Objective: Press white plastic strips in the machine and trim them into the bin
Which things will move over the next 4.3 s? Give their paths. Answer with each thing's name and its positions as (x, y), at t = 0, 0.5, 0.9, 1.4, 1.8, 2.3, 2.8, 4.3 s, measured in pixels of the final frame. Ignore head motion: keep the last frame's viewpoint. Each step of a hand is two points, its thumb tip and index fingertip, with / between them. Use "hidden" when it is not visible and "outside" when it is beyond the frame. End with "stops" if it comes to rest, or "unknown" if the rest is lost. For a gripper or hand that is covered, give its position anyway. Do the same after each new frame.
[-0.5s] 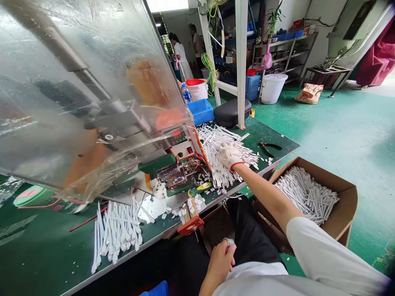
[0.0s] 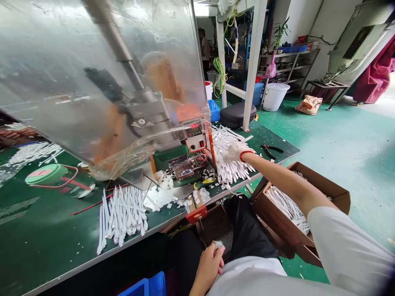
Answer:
pair of white plastic strips: hidden (230, 145) (215, 195) (204, 199) (198, 202) (190, 196) stops
left hand: (223, 246)/(223, 257) (220, 249)/(223, 255) (217, 214)/(224, 221) (211, 229)/(215, 226) (207, 228)/(213, 228) (199, 213)/(209, 222) (200, 212)/(208, 222) (195, 210)/(210, 219)
right hand: (223, 146)/(225, 144) (227, 146)/(228, 148) (212, 203)/(214, 205) (198, 204)/(201, 204) (191, 198)/(196, 204) (187, 190)/(187, 196) (187, 189)/(188, 192) (183, 178)/(183, 185)

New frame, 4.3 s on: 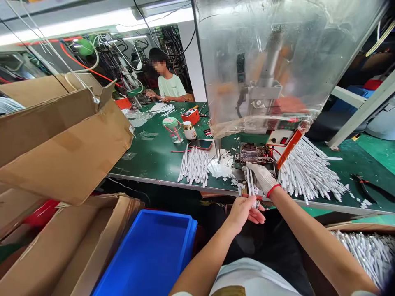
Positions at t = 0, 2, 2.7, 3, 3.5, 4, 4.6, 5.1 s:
pair of white plastic strips: hidden hidden (276, 210) (268, 208) (264, 207) (253, 185) stops
left hand: (257, 194)/(264, 211) (240, 214)/(240, 217) (271, 245)/(277, 249) (268, 241)/(269, 241) (264, 240)/(264, 245) (258, 208)/(259, 212) (258, 198)/(261, 212) (258, 198)/(262, 212)

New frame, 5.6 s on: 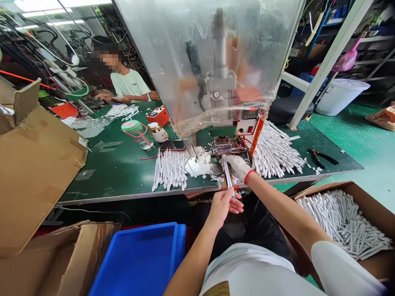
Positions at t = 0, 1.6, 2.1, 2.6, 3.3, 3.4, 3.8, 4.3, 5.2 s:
pair of white plastic strips: (228, 176) (232, 227) hidden hidden hidden hidden hidden hidden hidden
pair of white plastic strips: hidden hidden hidden (277, 143) (246, 167) (245, 168) (242, 171) (237, 173) (232, 170)
left hand: (234, 185)/(241, 198) (218, 248)/(217, 269) unknown
right hand: (222, 156)/(222, 161) (269, 142)/(266, 152) (270, 157)/(273, 155) (277, 140)/(276, 145) (242, 179)/(241, 180) (240, 180)/(240, 181) (237, 183)/(237, 182) (241, 184)/(241, 192) (229, 170)/(230, 178)

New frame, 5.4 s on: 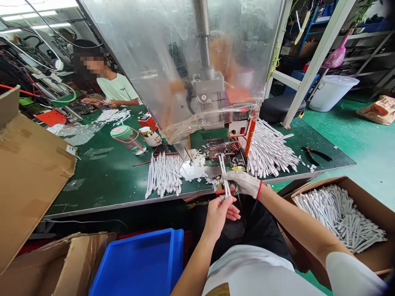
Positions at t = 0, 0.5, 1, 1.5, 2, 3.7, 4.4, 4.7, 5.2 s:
pair of white plastic strips: hidden hidden hidden hidden hidden hidden (247, 167) (242, 170) (230, 175)
left hand: (232, 195)/(236, 201) (232, 191)/(237, 203) (232, 191)/(238, 202) (232, 188)/(239, 200) (231, 188)/(240, 200) (170, 189)/(168, 192) (248, 197)/(249, 200) (244, 198)/(244, 207) (237, 199)/(239, 204)
right hand: (221, 175)/(222, 181) (221, 173)/(223, 178) (220, 168)/(221, 173) (218, 158)/(217, 165) (218, 159)/(218, 165) (261, 150)/(264, 149) (243, 168)/(247, 175) (238, 182)/(242, 186) (228, 177)/(230, 184)

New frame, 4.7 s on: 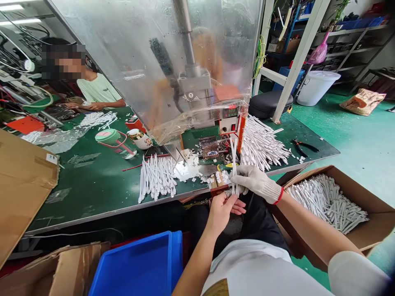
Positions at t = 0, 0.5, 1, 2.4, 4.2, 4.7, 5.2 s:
pair of white plastic strips: (235, 166) (223, 172) (217, 172) (216, 176) hidden hidden hidden
left hand: (238, 193)/(239, 202) (231, 195)/(234, 200) (225, 188)/(231, 198) (221, 184)/(232, 197) (159, 182)/(156, 189) unknown
right hand: (231, 178)/(235, 182) (221, 174)/(224, 181) (214, 171)/(219, 174) (210, 157)/(210, 162) (256, 137)/(258, 138) unknown

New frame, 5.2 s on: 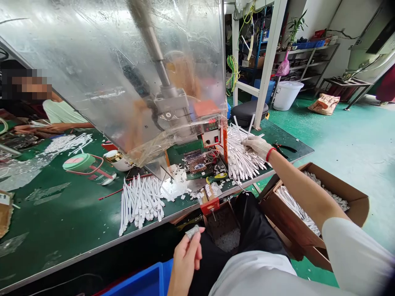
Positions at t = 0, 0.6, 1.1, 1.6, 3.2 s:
pair of white plastic strips: hidden (221, 182) (206, 187) (205, 186) (206, 190)
left hand: (200, 231)/(203, 230) (225, 207)/(227, 219) (216, 209)/(221, 213) (214, 204)/(221, 208) (212, 200)/(224, 209)

